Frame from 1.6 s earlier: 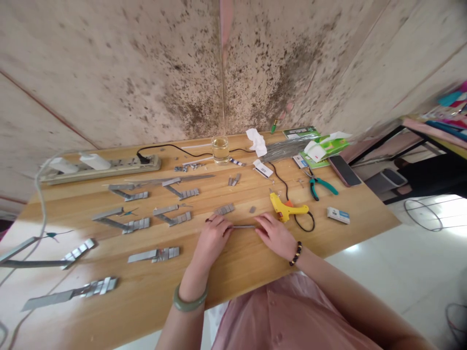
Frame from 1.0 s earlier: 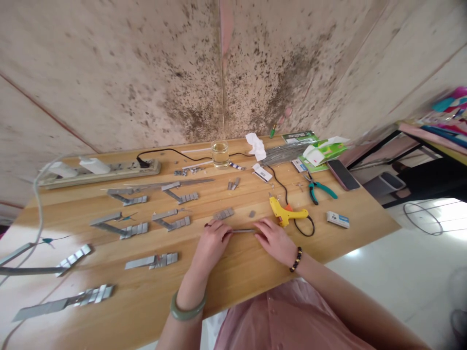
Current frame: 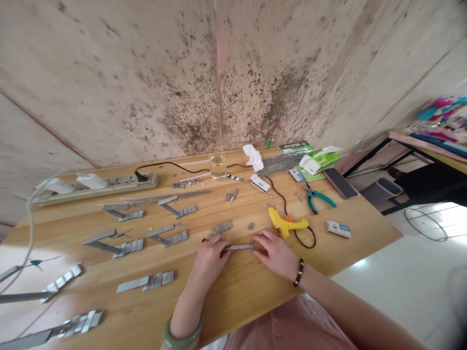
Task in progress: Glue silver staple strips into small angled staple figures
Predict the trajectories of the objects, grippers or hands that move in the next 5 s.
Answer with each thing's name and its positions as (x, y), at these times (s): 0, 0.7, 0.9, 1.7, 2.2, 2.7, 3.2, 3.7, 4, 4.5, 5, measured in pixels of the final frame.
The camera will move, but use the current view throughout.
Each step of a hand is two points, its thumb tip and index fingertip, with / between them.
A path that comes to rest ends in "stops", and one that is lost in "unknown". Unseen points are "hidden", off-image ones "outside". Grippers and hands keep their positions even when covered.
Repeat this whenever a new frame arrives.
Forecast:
long silver staple strip: (240, 247) (236, 244) (236, 245) (236, 247) (241, 245) (241, 235) (214, 221) (204, 225) (207, 226) (209, 226) (213, 227)
left hand: (231, 247)/(232, 247) (231, 246)/(234, 248) (231, 246)/(234, 252) (230, 250)/(233, 251) (232, 252)/(234, 250) (229, 244)/(232, 243) (218, 237)/(220, 232) (213, 231)/(211, 227) (214, 232)/(211, 229) (215, 231)/(213, 230) (217, 232)/(215, 230)
right hand: (255, 252)/(251, 240) (248, 252)/(242, 242) (244, 248)/(239, 243) (246, 247)/(243, 244) (272, 274)/(262, 272) (272, 272)/(264, 269) (272, 271)/(265, 270) (272, 271)/(266, 270) (272, 270)/(266, 269) (272, 268)/(266, 268) (271, 266)/(265, 265)

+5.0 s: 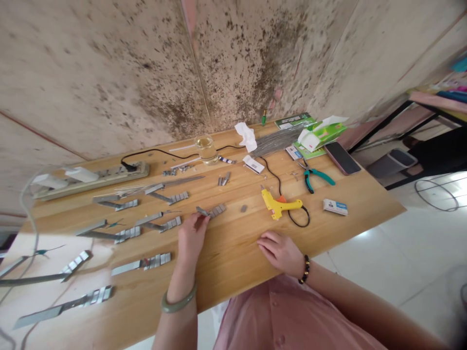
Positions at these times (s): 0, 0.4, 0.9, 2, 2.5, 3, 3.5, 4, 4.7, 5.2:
yellow hot glue gun: (277, 205) (277, 205) (277, 205) (277, 205) (277, 205) (277, 205) (274, 205) (274, 207) (236, 219) (225, 218)
right hand: (261, 246)/(256, 245) (234, 227)/(227, 219) (234, 229)/(226, 220) (236, 214)/(230, 212) (227, 210)/(229, 211) (244, 191)/(244, 193) (287, 198)/(277, 193) (288, 210)/(278, 198) (238, 229)/(233, 222) (229, 229)/(223, 224)

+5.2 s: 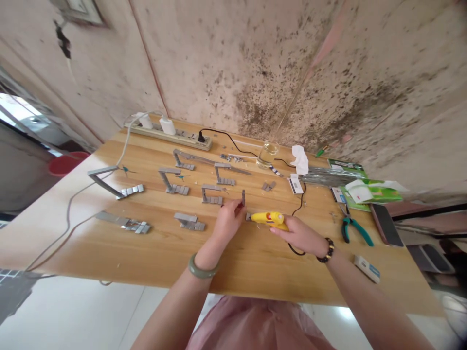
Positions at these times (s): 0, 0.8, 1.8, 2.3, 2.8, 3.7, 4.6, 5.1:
long silver staple strip: (243, 198) (245, 197) (245, 198) (245, 198) (245, 198) (246, 200) (257, 213) (258, 209)
yellow hot glue gun: (271, 219) (265, 217) (266, 218) (268, 216) (269, 216) (308, 241) stops
left hand: (243, 209)/(245, 206) (243, 210)/(246, 207) (244, 210)/(246, 208) (243, 209)/(246, 206) (244, 209)/(246, 206) (244, 210)/(247, 207) (251, 217)/(254, 196) (244, 221)/(248, 195)
right hand: (271, 230)/(263, 222) (269, 227)/(265, 224) (270, 229)/(265, 225) (270, 226)/(267, 224) (270, 226)/(268, 224) (316, 248)/(310, 233) (258, 220)/(256, 209) (256, 213)/(253, 210)

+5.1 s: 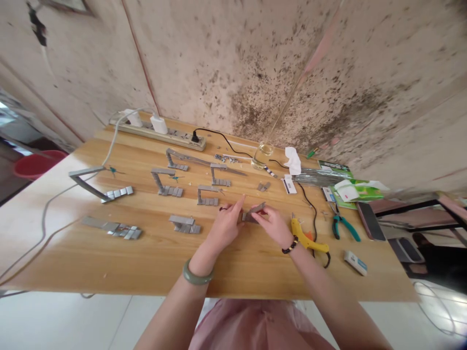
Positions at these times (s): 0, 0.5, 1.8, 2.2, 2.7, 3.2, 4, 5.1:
segmented silver staple base: (250, 219) (250, 219) (250, 219) (250, 219) (250, 219) (250, 219) (250, 219) (262, 218)
right hand: (253, 214)/(250, 211) (250, 216)/(247, 215) (248, 215)/(245, 216) (248, 215)/(245, 217) (247, 216)/(246, 216) (248, 215)/(246, 216) (251, 218)/(247, 209) (304, 275)/(292, 266)

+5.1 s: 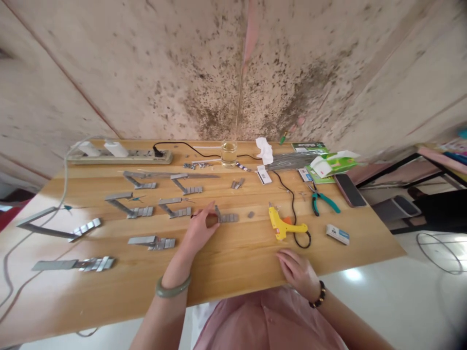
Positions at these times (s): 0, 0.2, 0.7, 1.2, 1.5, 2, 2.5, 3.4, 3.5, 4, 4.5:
yellow hot glue gun: (282, 227) (282, 227) (282, 227) (282, 227) (282, 227) (282, 227) (281, 225) (287, 212) (286, 211) (292, 212) (292, 212)
small square staple piece: (250, 214) (250, 214) (250, 214) (250, 214) (250, 214) (250, 214) (250, 214) hidden hidden hidden (247, 230)
left hand: (216, 222)/(215, 202) (216, 222)/(214, 201) (218, 221)/(212, 206) (232, 273)/(235, 250) (234, 272)/(236, 248) (241, 270)/(237, 247) (241, 264)/(241, 247) (251, 227)/(256, 219) (249, 231)/(256, 223) (248, 236)/(251, 225) (245, 235)/(247, 220)
right hand: (285, 261)/(273, 255) (284, 260)/(273, 255) (286, 260)/(275, 256) (287, 263)/(276, 259) (288, 264)/(276, 262) (285, 265)/(276, 262) (293, 230)/(289, 218) (301, 217)/(293, 210) (300, 215)/(292, 208) (284, 229)/(275, 222) (255, 232)/(250, 231)

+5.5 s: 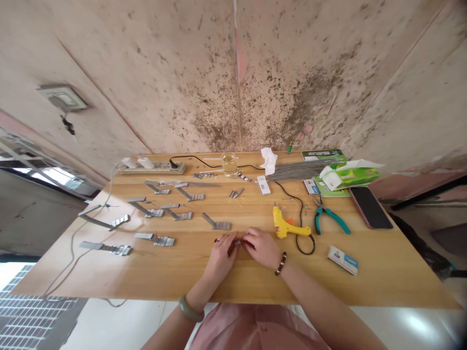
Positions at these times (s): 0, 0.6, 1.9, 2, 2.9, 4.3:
short silver staple strip: (239, 193) (239, 193) (246, 239) (245, 242) stops
left hand: (237, 244)/(239, 233) (237, 245)/(242, 241) stops
right hand: (244, 243)/(242, 244) (246, 229)/(241, 230) (252, 242)/(249, 241) (251, 243)/(249, 241) (250, 245)/(247, 243) (251, 248)/(245, 242)

